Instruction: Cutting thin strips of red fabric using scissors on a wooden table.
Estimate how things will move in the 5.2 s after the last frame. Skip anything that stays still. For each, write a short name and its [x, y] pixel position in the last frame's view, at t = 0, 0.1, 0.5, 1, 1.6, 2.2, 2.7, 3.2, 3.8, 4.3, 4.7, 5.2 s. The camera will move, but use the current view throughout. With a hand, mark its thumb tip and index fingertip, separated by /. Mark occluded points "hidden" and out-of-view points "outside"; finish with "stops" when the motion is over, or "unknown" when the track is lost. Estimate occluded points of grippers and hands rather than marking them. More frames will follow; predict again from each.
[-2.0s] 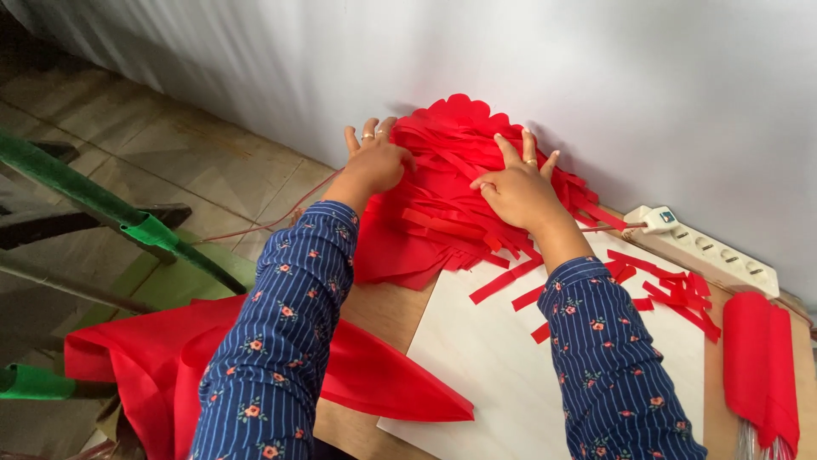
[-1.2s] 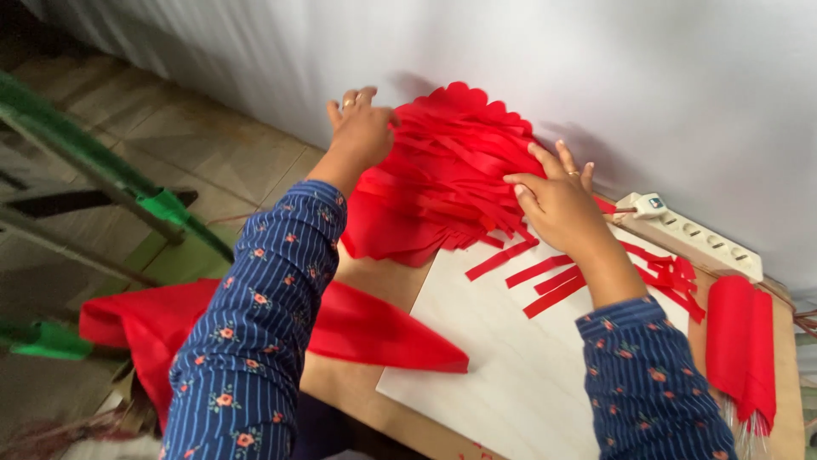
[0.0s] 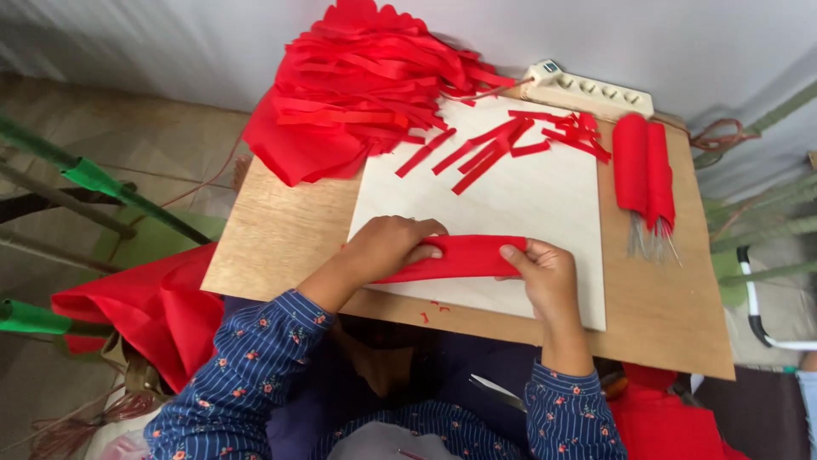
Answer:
folded red fabric band: [440, 257] [455, 259] [456, 263] [452, 262] stops
left hand: [436, 253]/[439, 234] [432, 259]/[434, 237] [441, 266]/[442, 236] [493, 253]/[490, 248] [422, 243]/[422, 238] [403, 257]/[406, 241] [385, 251]/[390, 240] [508, 293]/[514, 253] [436, 284]/[420, 240] [504, 265]/[510, 224] [505, 257]/[506, 241] [505, 255]/[514, 237]
right hand: [501, 248]/[501, 242] [523, 252]/[523, 247] [517, 269]/[520, 263] [522, 266]/[521, 263] [519, 267]/[527, 262] [485, 286]/[478, 258] [461, 317]/[474, 262] [458, 326]/[479, 273] [463, 321]/[486, 263] [503, 292]/[504, 264] [506, 284]/[505, 261] [515, 272]/[522, 257]

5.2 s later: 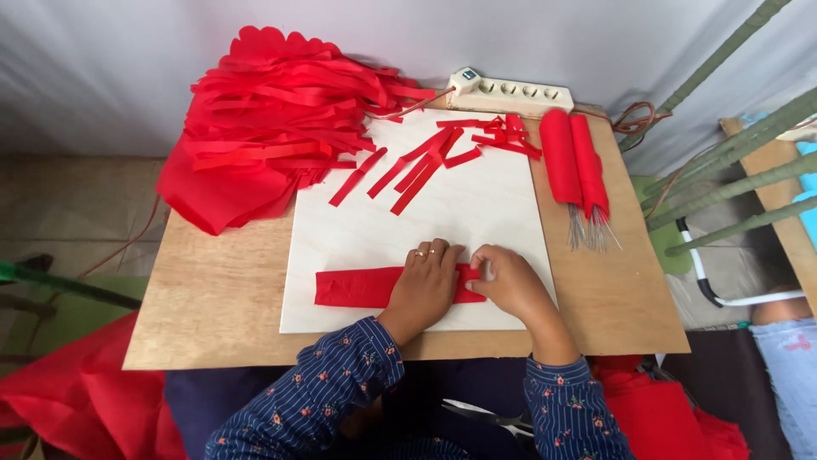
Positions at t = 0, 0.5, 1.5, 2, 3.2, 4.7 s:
folded red fabric band: [398, 286] [398, 284] [370, 303] [371, 298] [365, 293] [384, 318]
black-handled scissors: [490, 417] [490, 417] [490, 417] [490, 417] [525, 428] [527, 313]
left hand: [453, 271]/[459, 251] [457, 275]/[457, 257] [431, 281]/[435, 274] [434, 282]/[429, 275] [412, 255]/[413, 257] [443, 289]/[440, 293]
right hand: [467, 285]/[472, 268] [472, 277]/[481, 264] [464, 290]/[467, 283] [450, 298]/[454, 299] outside/[533, 440] [478, 324]/[509, 313]

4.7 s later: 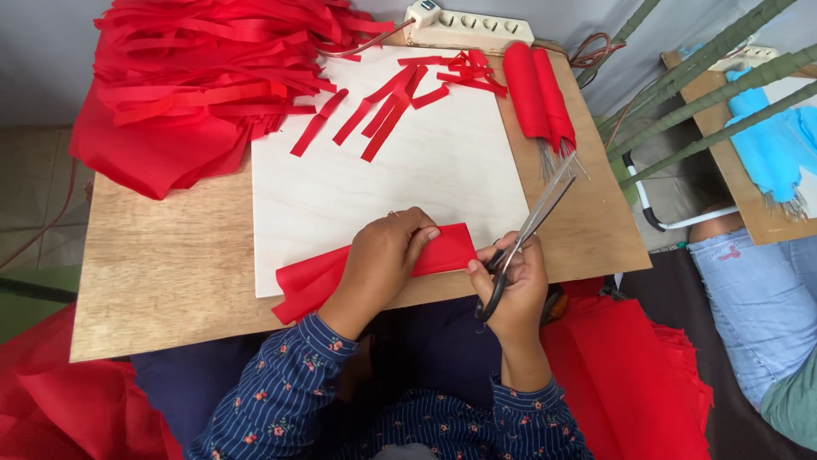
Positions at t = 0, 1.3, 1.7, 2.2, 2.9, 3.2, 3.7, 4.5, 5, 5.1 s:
folded red fabric band: [374, 268] [366, 255] [359, 254] [361, 254] [368, 256] [362, 254] [362, 256] [371, 264] stops
black-handled scissors: [516, 247] [510, 207] [500, 226] [505, 210] [495, 196] [493, 218] [494, 228] [470, 321] [467, 313] [468, 313]
right hand: [470, 263]/[500, 247] [459, 233]/[494, 218] [456, 256]/[485, 239] [466, 242]/[490, 226] [460, 226]/[488, 210] [460, 250]/[488, 227] [456, 257]/[483, 239] [446, 347]/[446, 321] [448, 333]/[447, 322] [449, 334]/[448, 322]

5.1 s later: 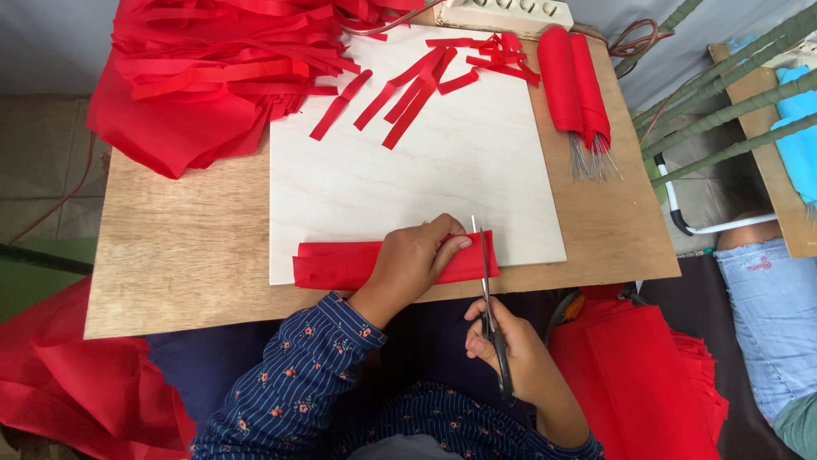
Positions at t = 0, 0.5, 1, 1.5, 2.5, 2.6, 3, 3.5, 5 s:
black-handled scissors: [490, 317] [494, 318] [494, 317] [494, 315] [495, 320] [495, 320] [494, 319] [491, 317] [484, 298]
right hand: [467, 335]/[466, 322] [470, 338]/[471, 325] [469, 337]/[473, 329] [472, 338]/[479, 335] [471, 341]/[483, 343] [471, 341]/[485, 345] [471, 342]/[486, 346] [470, 340]/[484, 346] [461, 316]/[473, 326]

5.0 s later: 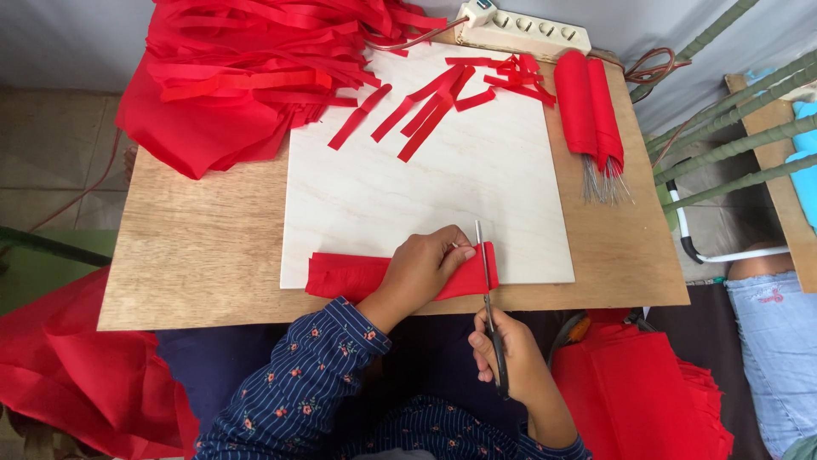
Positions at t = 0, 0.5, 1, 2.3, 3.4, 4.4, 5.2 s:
black-handled scissors: [490, 314] [486, 308] [546, 265] [478, 344] [482, 332] [483, 334] [479, 319]
left hand: [471, 249]/[464, 254] [469, 243]/[460, 251] [471, 253]/[464, 249] [459, 250]/[449, 249] [459, 248]/[449, 248] [458, 245]/[448, 255] [461, 251]/[457, 259]
right hand: [467, 331]/[478, 342] [465, 326]/[475, 336] [490, 291]/[514, 292] [452, 370]/[460, 360] [457, 352]/[470, 355] [458, 353]/[474, 357] [456, 339]/[470, 345]

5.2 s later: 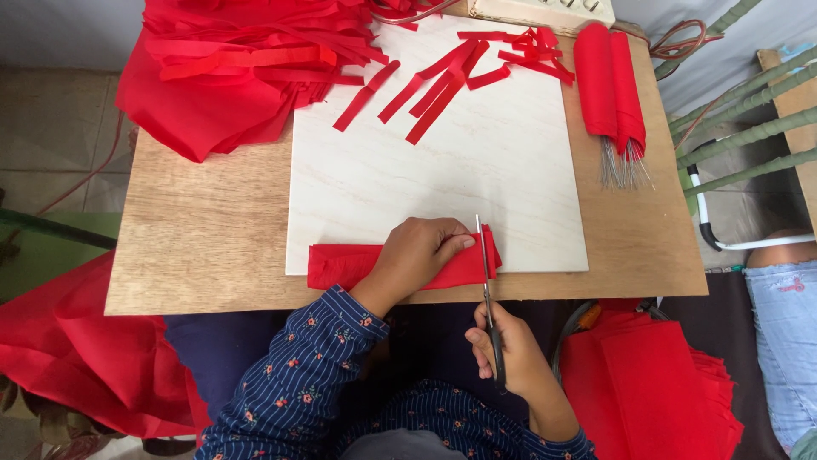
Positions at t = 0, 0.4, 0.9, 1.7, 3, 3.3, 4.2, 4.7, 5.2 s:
black-handled scissors: [489, 308] [487, 302] [487, 291] [533, 249] [483, 325] [486, 318] stops
left hand: [471, 239]/[467, 247] [470, 233]/[464, 245] [469, 232]/[461, 246] [469, 254]/[463, 243] [458, 237]/[446, 233] [458, 237]/[446, 233] [459, 236]/[447, 234] [457, 232]/[451, 231] [455, 231]/[450, 236]
right hand: [465, 328]/[478, 334] [464, 324]/[478, 330] [464, 309]/[477, 320] [467, 273]/[506, 272] [453, 354]/[464, 340] [456, 346]/[466, 333] [466, 344]/[481, 341] stops

